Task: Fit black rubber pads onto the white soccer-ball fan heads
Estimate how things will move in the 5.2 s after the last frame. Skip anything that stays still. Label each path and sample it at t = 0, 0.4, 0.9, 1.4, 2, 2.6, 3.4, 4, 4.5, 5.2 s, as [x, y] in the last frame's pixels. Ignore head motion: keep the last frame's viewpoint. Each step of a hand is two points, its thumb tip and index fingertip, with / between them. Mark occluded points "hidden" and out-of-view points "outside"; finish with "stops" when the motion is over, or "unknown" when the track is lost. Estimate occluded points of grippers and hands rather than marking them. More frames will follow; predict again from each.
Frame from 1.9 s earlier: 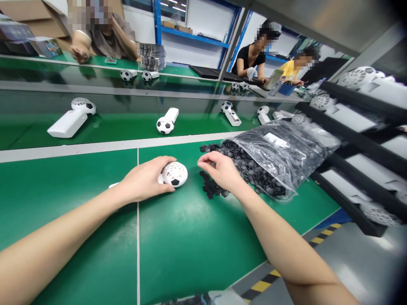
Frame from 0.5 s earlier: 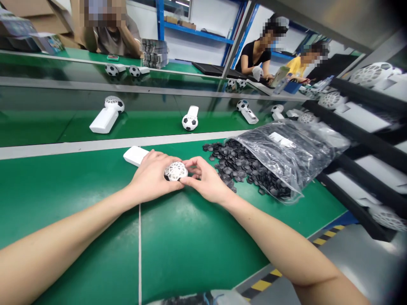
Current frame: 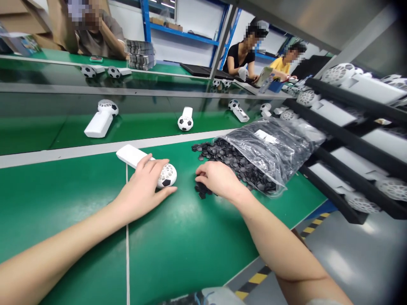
white soccer-ball handheld fan: [151, 167] [163, 168] [165, 168] [168, 172] [169, 172] [167, 170] [173, 172] [175, 174] [177, 181] [152, 126]
black rubber pad: hidden hidden [192, 180] [174, 184] [167, 193] [168, 189] hidden hidden hidden hidden
black rubber pad: hidden hidden hidden hidden hidden [196, 156] [184, 174] [165, 186] hidden hidden
left hand: [173, 187]/[169, 162] [166, 190]/[174, 173] [164, 192]/[175, 176] [161, 196]/[177, 180] [171, 200]/[180, 178] [171, 197]/[175, 174] [161, 191]/[169, 172] [166, 193]/[171, 178] [166, 193]/[171, 178] [110, 114]/[105, 107]
right hand: [199, 177]/[199, 179] [198, 177]/[197, 182] [195, 181]/[193, 182] [178, 185]/[174, 184] [172, 191]/[167, 194] [193, 162]/[195, 162] [190, 173]/[185, 175] [167, 186]/[169, 185] [182, 162]/[182, 154] [198, 162]/[197, 161]

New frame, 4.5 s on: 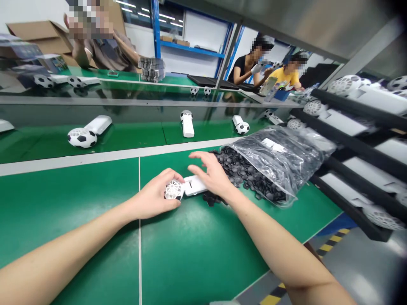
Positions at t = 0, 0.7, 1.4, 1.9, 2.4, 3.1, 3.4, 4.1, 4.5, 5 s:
white soccer-ball handheld fan: [184, 187] [161, 133] stops
white soccer-ball handheld fan: hidden outside [37, 159] [92, 171] [148, 187] [169, 184] [170, 183] [171, 185] [165, 174] [165, 174]
black rubber pad: hidden hidden hidden [201, 166] [198, 170] [178, 191] [178, 192] [179, 192] [169, 182] [169, 185]
left hand: [176, 199]/[181, 184] [126, 123]/[122, 117] unknown
right hand: [190, 168]/[191, 161] [205, 169]/[203, 167] [204, 166]/[198, 162] [204, 166]/[199, 167] [200, 171]/[197, 169] [180, 193]/[187, 190] [180, 195]/[188, 176] [202, 162]/[202, 160] [208, 164]/[202, 162] [184, 189]/[185, 188]

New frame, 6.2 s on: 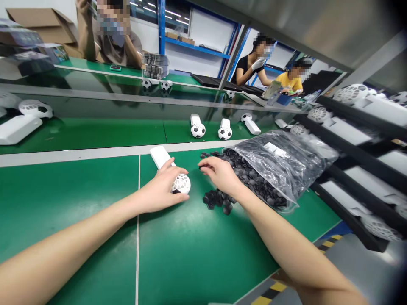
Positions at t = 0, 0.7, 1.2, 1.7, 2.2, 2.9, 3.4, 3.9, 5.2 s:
white soccer-ball handheld fan: [172, 171] [176, 174] [176, 172] [178, 170] [173, 170] [178, 174] [181, 171] [184, 170] [187, 123]
white soccer-ball handheld fan: [5, 105] [5, 105] [5, 105] [5, 105] [5, 105] [5, 105] [5, 105] [5, 105] [118, 111]
black rubber pad: [200, 168] [190, 188] [185, 188] [185, 188] hidden hidden hidden hidden hidden
black rubber pad: hidden hidden hidden hidden hidden [191, 173] [177, 184] [177, 184] hidden
left hand: [187, 197]/[187, 176] [182, 199]/[190, 179] [187, 193]/[190, 177] [185, 193]/[188, 178] [189, 202]/[185, 181] [169, 191]/[178, 171] [179, 187]/[179, 173] [178, 186]/[180, 173] [120, 120]/[110, 116]
right hand: [202, 168]/[197, 167] [191, 189]/[190, 189] [185, 189]/[190, 186] [196, 162]/[195, 163] [208, 162]/[201, 162] [194, 173]/[192, 173] [178, 184]/[179, 184] [179, 183]/[183, 185] [210, 169]/[205, 170]

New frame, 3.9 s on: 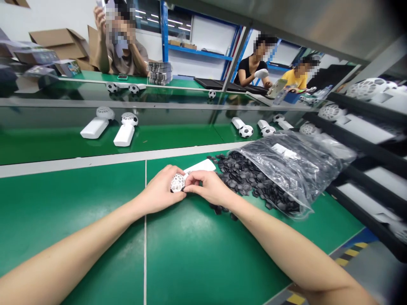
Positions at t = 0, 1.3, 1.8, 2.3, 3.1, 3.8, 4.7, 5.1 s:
white soccer-ball handheld fan: [189, 176] [260, 127] stops
white soccer-ball handheld fan: [98, 123] [125, 118] [160, 195] [168, 201] [178, 193] [177, 193] [167, 191] [167, 191]
black rubber pad: hidden hidden [206, 176] [200, 176] [186, 194] [183, 199] [177, 197] [177, 197]
left hand: [184, 191]/[185, 177] [127, 126]/[118, 123] [143, 215]/[146, 188] [185, 198]/[188, 168] [192, 198]/[189, 174] [174, 198]/[187, 175] [185, 204]/[188, 175] [195, 198]/[188, 180]
right hand: [185, 187]/[189, 189] [216, 172]/[211, 174] [209, 179]/[204, 180] [204, 178]/[200, 179] [189, 195]/[191, 179] [217, 175]/[213, 174] [199, 196]/[190, 198] [193, 194]/[195, 189]

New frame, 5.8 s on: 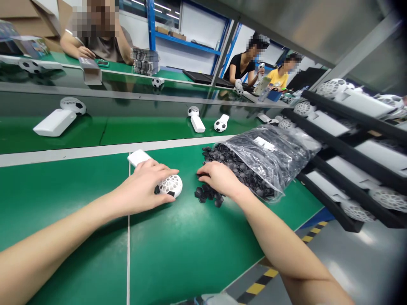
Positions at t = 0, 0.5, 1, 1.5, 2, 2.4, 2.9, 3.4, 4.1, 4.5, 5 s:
white soccer-ball handheld fan: [158, 175] [172, 172] [172, 171] [174, 168] [172, 169] [161, 168] [159, 172] [161, 169] [102, 105] [130, 119] [130, 119]
white soccer-ball handheld fan: hidden hidden outside outside outside outside outside outside outside [70, 121] [143, 175]
black rubber pad: hidden [199, 174] [175, 190] [176, 188] hidden hidden hidden hidden hidden hidden hidden
left hand: [175, 197]/[179, 173] [169, 195]/[184, 175] [175, 197]/[186, 179] [175, 191]/[183, 176] [177, 195]/[181, 173] [165, 191]/[171, 170] [154, 191]/[167, 170] [166, 185]/[166, 171] [128, 128]/[119, 119] [85, 139]/[73, 129] [140, 195]/[145, 171]
right hand: [201, 177]/[199, 177] [201, 177]/[198, 174] [181, 190]/[175, 194] [173, 191]/[182, 185] [210, 162]/[204, 164] [204, 163]/[202, 165] [173, 177]/[168, 181] [164, 181]/[167, 175] [215, 171]/[217, 167] [215, 173]/[212, 172] [208, 175]/[204, 175]

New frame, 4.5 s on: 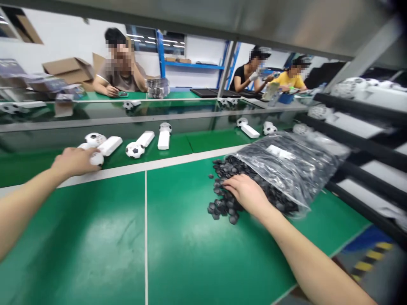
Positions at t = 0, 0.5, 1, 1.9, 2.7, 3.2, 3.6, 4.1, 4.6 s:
white soccer-ball handheld fan: [102, 152] [155, 196] [169, 206] [165, 204] [160, 196] [158, 194] [166, 196] [168, 195] [171, 197]
black rubber pad: hidden [216, 191] [197, 195] [181, 205] [171, 201] [170, 201] hidden hidden hidden
black rubber pad: hidden hidden hidden hidden [191, 198] [183, 202] [182, 201] [176, 208] [173, 210]
left hand: [110, 162]/[102, 154] [156, 211]/[159, 187] [181, 212]/[177, 182] [187, 208]/[184, 185] [176, 208]/[183, 181] [187, 207]/[184, 186] [188, 206]/[184, 188] [182, 214]/[185, 185] [180, 218]/[188, 191]
right hand: [227, 186]/[224, 186] [220, 190]/[215, 190] [202, 195]/[196, 196] [185, 201]/[182, 185] [195, 197]/[189, 199] [184, 202]/[183, 184] [182, 202]/[182, 187] [221, 184]/[219, 184] [207, 181]/[203, 181]

